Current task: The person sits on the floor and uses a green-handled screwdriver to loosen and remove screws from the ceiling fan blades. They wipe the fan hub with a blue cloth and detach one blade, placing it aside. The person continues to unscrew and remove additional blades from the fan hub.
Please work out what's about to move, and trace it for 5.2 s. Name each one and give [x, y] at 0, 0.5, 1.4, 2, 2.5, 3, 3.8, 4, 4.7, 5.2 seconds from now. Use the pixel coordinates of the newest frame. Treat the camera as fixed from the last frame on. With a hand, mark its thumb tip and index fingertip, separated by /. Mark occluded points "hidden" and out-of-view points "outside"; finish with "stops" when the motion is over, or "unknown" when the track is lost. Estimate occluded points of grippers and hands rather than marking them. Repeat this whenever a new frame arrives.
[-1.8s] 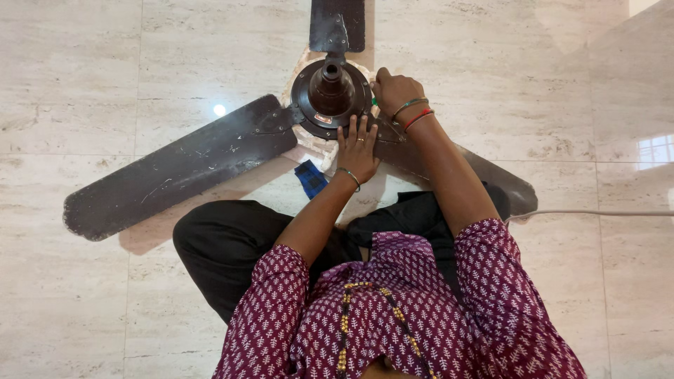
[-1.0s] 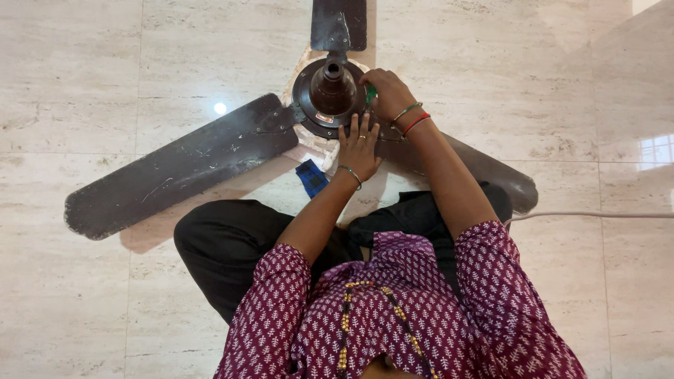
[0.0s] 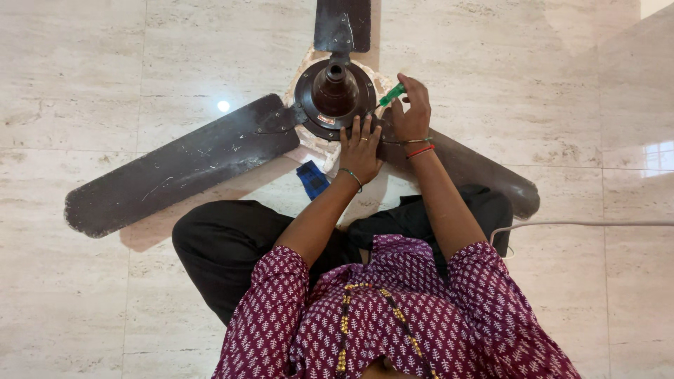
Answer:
green-handled screwdriver: [389, 97] [388, 96] [384, 102] [384, 103] [384, 106] [386, 101] [377, 99] stops
left hand: [379, 160]/[377, 126] [380, 162]/[377, 126] [378, 161]/[378, 127] [380, 161]/[378, 127] [380, 162]/[378, 127] [380, 162]/[379, 128] [380, 104]/[381, 83] stops
right hand: [396, 99]/[401, 73] [394, 93]/[401, 77] [385, 98]/[393, 93] [389, 99]/[396, 92] [389, 98]/[396, 91] [398, 98]/[397, 93] [383, 101]/[388, 90] [377, 100]/[389, 93] [382, 105]/[388, 95] [388, 102]/[393, 90]

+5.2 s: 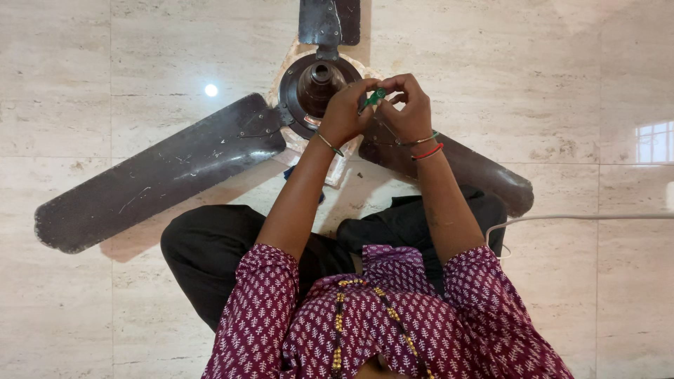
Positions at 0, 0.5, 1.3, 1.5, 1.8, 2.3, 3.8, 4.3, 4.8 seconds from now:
green-handled screwdriver: [372, 99] [372, 103] [371, 94] [372, 93] [371, 88] [362, 80] [308, 129] [317, 138] [315, 141]
left hand: [374, 105]/[377, 81] [376, 105]/[378, 81] [376, 104]/[372, 84] [376, 103]/[370, 85] [374, 98]/[369, 78] [368, 88]/[358, 70] [315, 140]/[304, 126] [320, 149]/[313, 135] [314, 150]/[311, 136]
right hand: [382, 99]/[388, 86] [377, 98]/[387, 91] [384, 107]/[382, 98] [367, 120]/[371, 110] [364, 115]/[367, 111] [363, 115]/[364, 110] [342, 162]/[343, 157] stops

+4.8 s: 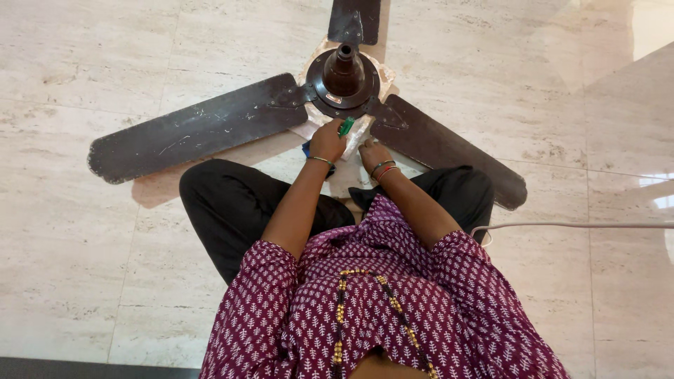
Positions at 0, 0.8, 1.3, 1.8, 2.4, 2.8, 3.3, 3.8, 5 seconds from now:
green-handled screwdriver: [345, 127] [339, 125] [346, 130] [348, 130] [355, 123] [372, 133] [376, 118] [432, 108] [454, 100]
dark brown fan blade: [449, 146] [449, 146] [449, 146] [449, 146] [449, 146] [449, 146] [449, 146] [451, 146] [447, 72]
left hand: [344, 135]/[342, 123] [342, 133]/[338, 120] [349, 137]/[346, 123] [352, 136]/[348, 121] [357, 135]/[351, 119] [368, 143]/[366, 133] [363, 134]/[362, 120] [334, 110]/[330, 102] [327, 103]/[324, 98]
right hand: [365, 154]/[363, 151] [368, 157]/[366, 157] [368, 158]/[367, 158] [365, 157]/[364, 156] [368, 161]/[365, 155] [376, 138]/[377, 140] [377, 113]/[382, 115] [418, 106]/[421, 105] [459, 87]/[455, 84]

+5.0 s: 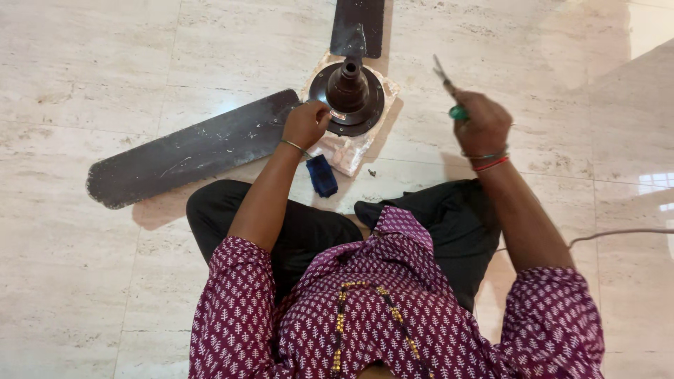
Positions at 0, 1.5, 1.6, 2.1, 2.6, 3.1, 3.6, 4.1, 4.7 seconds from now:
green-handled screwdriver: [458, 113] [551, 174] [542, 172] [514, 179] [503, 173] [508, 174] [511, 175] stops
dark brown fan blade: [451, 87] [528, 103] [527, 100] [497, 110] [485, 106] stops
left hand: [329, 115]/[326, 111] [324, 118]/[321, 116] [323, 119]/[320, 116] [322, 121]/[319, 119] [325, 128]/[321, 123] [330, 138]/[325, 131] [332, 146]/[325, 137] stops
right hand: [463, 100]/[458, 97] [544, 158]/[550, 153] [535, 157]/[549, 149] [494, 176]/[505, 159] [484, 171]/[498, 159] [489, 167]/[495, 171] [493, 166]/[500, 176] [495, 168]/[502, 181] [493, 171]/[498, 175]

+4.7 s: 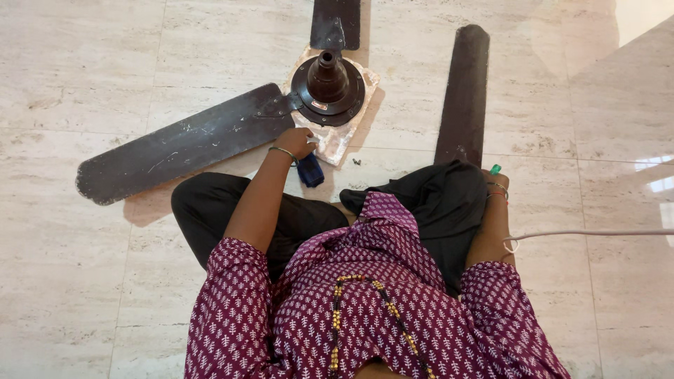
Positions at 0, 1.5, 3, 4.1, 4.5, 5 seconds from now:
green-handled screwdriver: [494, 171] [399, 84] [306, 80] [302, 78] [300, 82] [304, 84]
left hand: [315, 146]/[310, 138] [288, 114]/[285, 105] [294, 125]/[301, 107] [296, 111]/[299, 99] [298, 104]/[297, 92] [303, 104]/[299, 100]
right hand: [475, 163]/[481, 167] [398, 73]/[402, 82] [294, 84]/[308, 73] stops

